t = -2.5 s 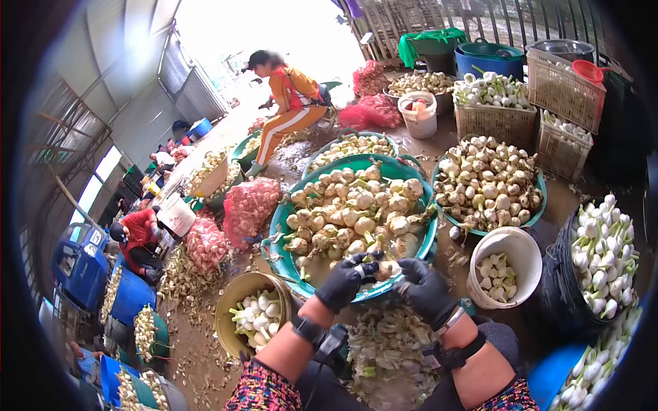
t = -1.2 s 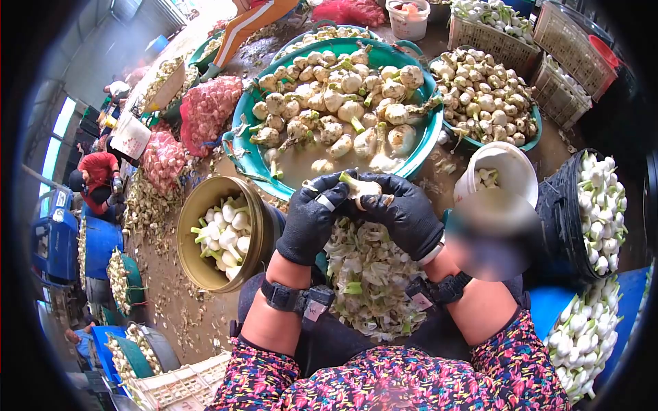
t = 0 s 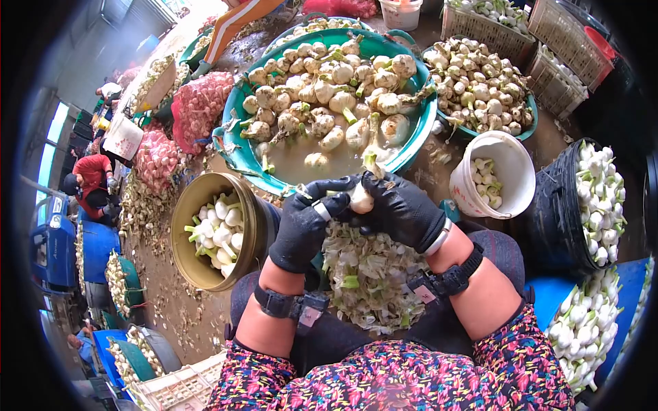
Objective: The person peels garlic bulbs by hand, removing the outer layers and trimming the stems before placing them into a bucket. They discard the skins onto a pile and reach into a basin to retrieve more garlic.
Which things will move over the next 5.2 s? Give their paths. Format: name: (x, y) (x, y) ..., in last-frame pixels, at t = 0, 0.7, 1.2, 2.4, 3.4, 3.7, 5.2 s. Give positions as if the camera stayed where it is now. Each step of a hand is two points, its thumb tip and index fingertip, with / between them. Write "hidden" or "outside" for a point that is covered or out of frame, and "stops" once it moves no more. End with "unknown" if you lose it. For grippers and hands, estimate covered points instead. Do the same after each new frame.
small garlic bulb: (361, 199) (361, 195) (344, 188) hidden hidden hidden hidden
garlic bulb with long stem: hidden hidden hidden (365, 138) (400, 195) (372, 201) (372, 220)
left hand: (340, 199)/(346, 179) (343, 194)/(349, 177) (327, 182)/(331, 172) (358, 152)/(365, 139) (354, 183)/(363, 175) (344, 183)/(352, 169) (356, 206)/(362, 197)
right hand: (367, 176)/(345, 186) (371, 207)/(369, 188) (376, 252)/(373, 244) (461, 152)/(471, 138) (395, 200)/(386, 179) (378, 209)/(371, 175) (377, 193)/(359, 218)

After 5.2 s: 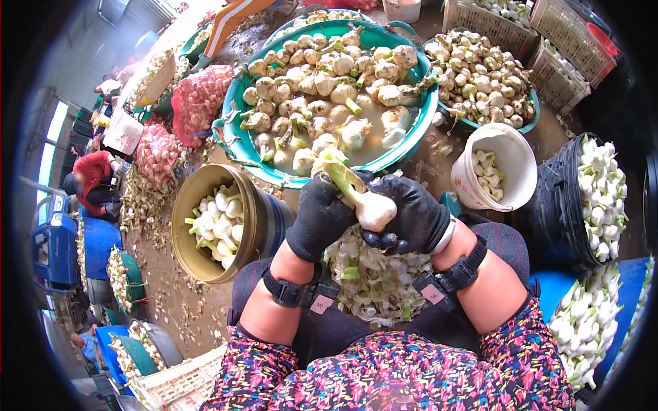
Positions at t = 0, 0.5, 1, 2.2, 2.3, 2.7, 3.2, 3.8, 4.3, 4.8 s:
garlic bulb with long stem: (373, 210) (374, 186) (335, 174) hidden hidden hidden hidden hidden hidden hidden
garlic bulb with green stem: hidden hidden hidden (329, 145) (329, 145) (335, 143) (348, 172) (354, 174) (370, 180) (368, 177)
left hand: (357, 196)/(363, 187) (325, 181)/(336, 163) (315, 164)/(326, 160) (237, 178)/(235, 163) (297, 167)/(301, 150) (331, 143)/(330, 141) (325, 180)/(331, 172) (333, 179)/(339, 173) (339, 186)/(341, 186) (357, 204)/(363, 188)
right hand: (378, 182)/(359, 208) (387, 164)/(363, 175) (373, 180)/(371, 177) (361, 218)/(369, 213) (364, 210)/(370, 205) (372, 187)/(374, 169) (347, 191)/(347, 150) (357, 166)/(356, 146) (381, 155)/(359, 160) (366, 168)/(360, 160)

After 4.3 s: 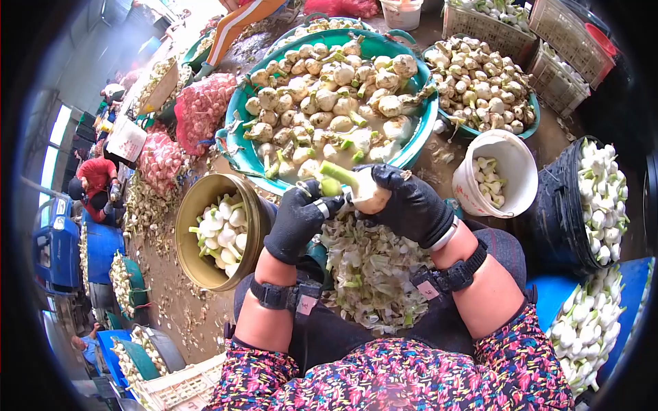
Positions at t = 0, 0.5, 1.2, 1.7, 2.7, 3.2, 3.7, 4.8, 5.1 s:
garlic bulb with green stem: (370, 191) (368, 188) (360, 187) (362, 197) (303, 188) (335, 197) (303, 181) (341, 212) (333, 193)
left hand: (340, 197)/(343, 197) (358, 215)/(364, 199) (331, 193)/(339, 181) (332, 198)/(337, 188) (286, 176)/(296, 167) (313, 181)/(331, 167) (292, 188)/(292, 166) (336, 194)/(339, 184) (316, 184)/(320, 182)
right hand: (381, 167)/(360, 171) (366, 180)/(361, 171) (360, 192)/(359, 160) (371, 178)/(354, 177) (368, 265)/(365, 257) (359, 188)/(351, 176) (397, 215)/(369, 199) (362, 212)/(358, 199) (368, 223)/(362, 214)

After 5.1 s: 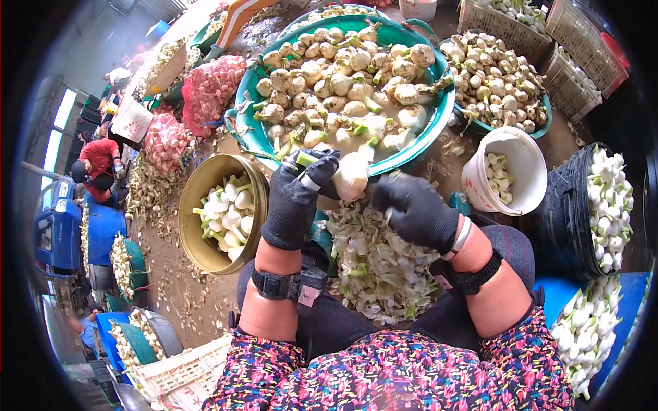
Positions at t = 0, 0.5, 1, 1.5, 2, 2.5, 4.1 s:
garlic bulb with green stem: (351, 177) (361, 178) (359, 151) (372, 156) (383, 176) (284, 149) hidden
left hand: (333, 167)/(336, 164) (340, 169)/(343, 158) (324, 156)/(342, 146) (355, 176)/(354, 161) (355, 188)/(360, 169) (263, 171)/(258, 151) (343, 181)/(348, 171)
right hand: (383, 209)/(377, 200) (384, 199)/(380, 191) (380, 171)/(384, 154) (390, 165)/(393, 162) (435, 131)/(434, 129) (381, 244)/(366, 246) (372, 170)/(369, 145)

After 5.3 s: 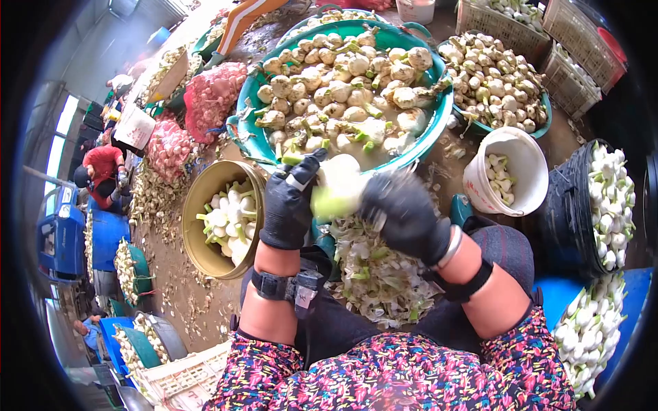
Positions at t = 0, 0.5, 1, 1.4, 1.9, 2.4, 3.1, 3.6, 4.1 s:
garlic bulb with green stem: (339, 176) (359, 169) (351, 181) (361, 200) (323, 175) (276, 212) (225, 253) stops
garlic bulb with green stem: hidden hidden hidden hidden hidden hidden (382, 162) (369, 168) (368, 169)
left hand: (325, 175)/(330, 162) (339, 178)/(340, 161) (333, 174)/(334, 166) (357, 186)/(352, 176) (289, 165)/(300, 161) (347, 164)/(354, 145) (350, 164)/(355, 150) (350, 169)/(352, 157) (348, 173)/(354, 160)
right hand: (364, 216)/(361, 207) (364, 193)/(374, 168) (368, 226)/(372, 219) (375, 199)/(380, 184) (384, 258)/(383, 250) (402, 187)/(404, 178) (378, 180)/(376, 138) (370, 181)/(366, 144) (373, 175)/(366, 148)

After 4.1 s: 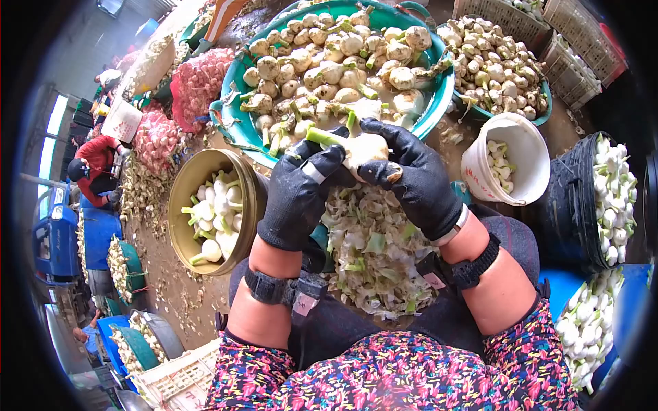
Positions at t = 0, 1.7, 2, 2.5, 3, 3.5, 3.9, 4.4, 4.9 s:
garlic bulb with green stem: (365, 154) (379, 161) (374, 152) (369, 160) (370, 158) (375, 177) (374, 174) (386, 154) (378, 155)
left hand: (341, 159)/(348, 144) (338, 178)/(346, 161) (338, 161)/(342, 134) (345, 157)/(346, 149) (348, 165)/(349, 143) (343, 175)/(352, 164) (345, 177)/(356, 165) (348, 170)/(351, 143) (321, 169)/(330, 156)
right hand: (370, 161)/(362, 131) (381, 163)/(368, 138) (369, 182)/(371, 121) (355, 189)/(374, 127) (356, 189)/(376, 126) (394, 157)/(364, 166) (382, 171)/(365, 151) (398, 167)/(386, 127) (397, 162)/(376, 130)

